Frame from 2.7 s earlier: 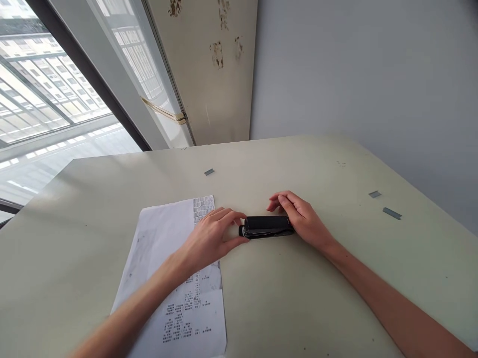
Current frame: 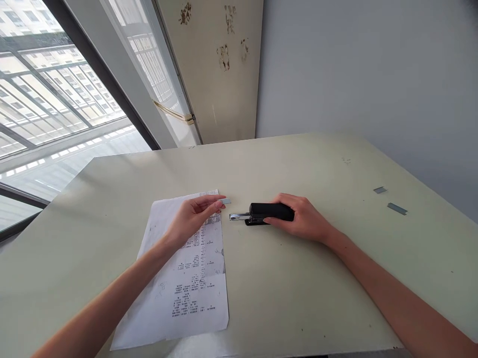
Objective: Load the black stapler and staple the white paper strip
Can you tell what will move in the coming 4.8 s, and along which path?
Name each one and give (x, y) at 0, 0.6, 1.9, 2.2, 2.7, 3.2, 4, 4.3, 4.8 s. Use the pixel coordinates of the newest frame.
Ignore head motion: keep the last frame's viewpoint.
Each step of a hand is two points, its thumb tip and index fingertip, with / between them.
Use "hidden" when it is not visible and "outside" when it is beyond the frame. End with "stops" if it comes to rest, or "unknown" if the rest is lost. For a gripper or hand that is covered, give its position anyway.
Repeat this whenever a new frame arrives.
medium staple strip: (226, 201) (230, 206) (232, 202) (235, 205) (236, 215) (238, 215) hidden hidden hidden
left hand: (222, 203)/(225, 199) (233, 206)/(229, 204) (230, 200)/(237, 204) (230, 206)/(237, 203) (234, 217)/(238, 215) (234, 215)/(237, 214) (235, 219)/(237, 213) (235, 232)/(236, 230) (257, 231)/(246, 226)
right hand: (266, 219)/(272, 215) (266, 220)/(272, 214) (267, 220)/(271, 213) (267, 219)/(272, 214) (267, 219)/(272, 214) (267, 220)/(272, 214) (267, 220)/(272, 214) (266, 226)/(267, 215) (265, 232)/(267, 222)

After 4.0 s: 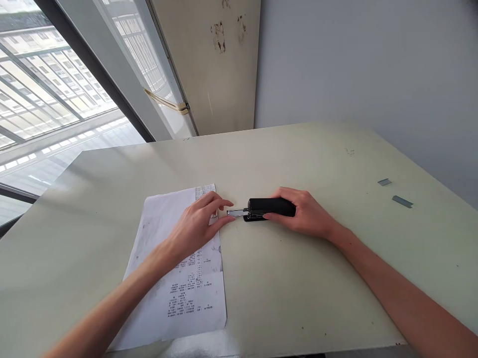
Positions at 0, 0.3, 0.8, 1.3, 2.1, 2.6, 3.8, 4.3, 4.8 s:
black stapler: (270, 209) (270, 213) (269, 218) (267, 221) (268, 220) (271, 219) (260, 225) stops
white printed paper: (176, 266) (176, 266) (176, 266) (176, 266) (199, 278) (221, 283) (229, 284) (231, 286) (232, 286)
left hand: (232, 215)/(234, 209) (232, 229)/(233, 227) (255, 228)/(244, 222) (234, 214)/(226, 204) (216, 194)/(208, 204) (222, 198)/(218, 198) (249, 276)/(260, 247) stops
right hand: (266, 216)/(271, 209) (265, 222)/(265, 210) (264, 229)/(265, 218) (263, 232)/(264, 219) (262, 232)/(263, 219) (267, 217)/(261, 210) (244, 202)/(242, 202) (245, 201)/(244, 201) (249, 202)/(246, 199)

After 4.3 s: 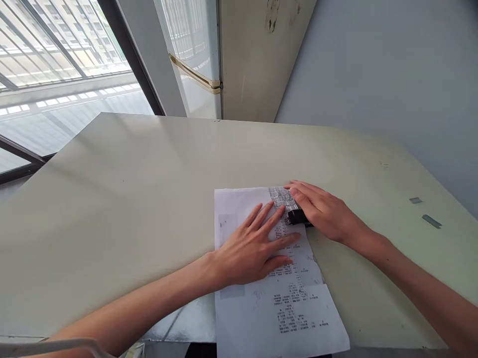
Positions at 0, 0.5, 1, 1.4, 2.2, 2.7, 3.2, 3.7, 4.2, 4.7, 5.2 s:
black stapler: (302, 217) (299, 218) (289, 218) (303, 218) (336, 196) (367, 184) (359, 188) (286, 203) (271, 201) stops
white printed paper: (270, 271) (271, 271) (270, 268) (262, 266) (247, 264) (344, 231) (362, 226) stops
right hand: (292, 190)/(282, 191) (294, 193)/(283, 190) (288, 196)/(279, 188) (298, 194)/(282, 189) (336, 201)/(336, 196) (367, 190)/(366, 185) (359, 194)/(359, 188) (283, 208)/(281, 198) (290, 194)/(277, 192) (295, 191)/(283, 189) (269, 210)/(270, 205)

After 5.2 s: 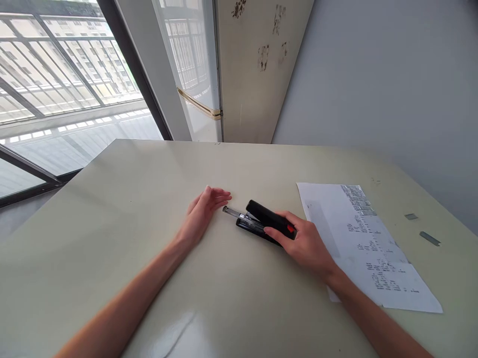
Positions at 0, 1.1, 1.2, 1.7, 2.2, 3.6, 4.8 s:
black stapler: (267, 223) (257, 208) (253, 209) (244, 178) (227, 169) (226, 163) (226, 163)
medium staple strip: hidden hidden hidden (207, 210) (213, 211) (428, 232) hidden
long staple strip: (429, 238) (429, 238) (429, 238) (429, 238) (429, 238) (429, 238) (416, 223)
left hand: (210, 185)/(223, 194) (211, 196)/(224, 190) (218, 201)/(230, 197) (202, 191)/(214, 194) (200, 191)/(219, 191) (205, 190)/(225, 191) (207, 187)/(223, 191)
right hand: (266, 229)/(267, 223) (252, 212)/(255, 202) (251, 213)/(253, 203) (242, 184)/(245, 175) (225, 171)/(223, 163) (423, 240)/(426, 228) (399, 219)/(399, 219)

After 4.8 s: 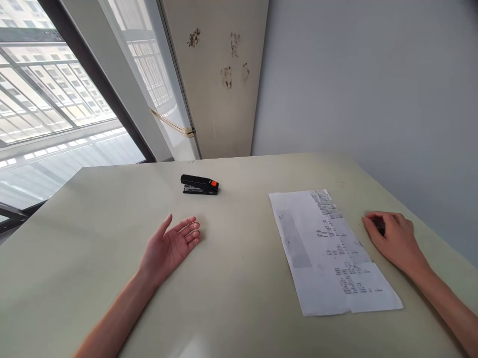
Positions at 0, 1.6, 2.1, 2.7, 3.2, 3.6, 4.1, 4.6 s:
white printed paper: (327, 251) (327, 251) (271, 278) (221, 297) (188, 301) stops
long staple strip: (379, 224) (367, 230) (377, 229) (381, 236) (367, 232) (280, 207) (224, 203) (224, 202)
left hand: (177, 217)/(194, 219) (262, 285)/(273, 273) (247, 265)/(257, 248) (203, 278)/(215, 248) (186, 261)/(195, 240) (187, 259)/(194, 235) (170, 265)/(178, 243) (171, 263)/(178, 241)
right hand: (365, 222)/(366, 220) (352, 225)/(356, 215) (365, 227)/(363, 220) (365, 230)/(363, 225) (353, 228)/(354, 223) (275, 205)/(274, 202) (233, 188)/(226, 190) (234, 192)/(228, 189)

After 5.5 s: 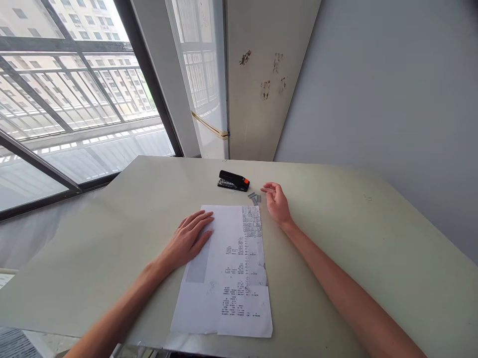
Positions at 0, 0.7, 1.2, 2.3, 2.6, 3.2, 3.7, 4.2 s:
black stapler: (234, 181) (234, 181) (234, 180) (303, 242) (299, 243) stops
left hand: (211, 234)/(216, 221) (213, 226)/(215, 213) (234, 183)/(236, 172) (311, 249)/(303, 242) (292, 254)/(289, 234) (278, 251)/(275, 239) (280, 250)/(278, 240) (287, 247)/(279, 243)
right hand: (266, 192)/(266, 187) (303, 214)/(300, 214) (303, 214)/(300, 214) (314, 213)/(310, 212) (311, 213)/(307, 214) (311, 213)/(302, 218) (309, 213)/(302, 217) (301, 224)/(297, 225)

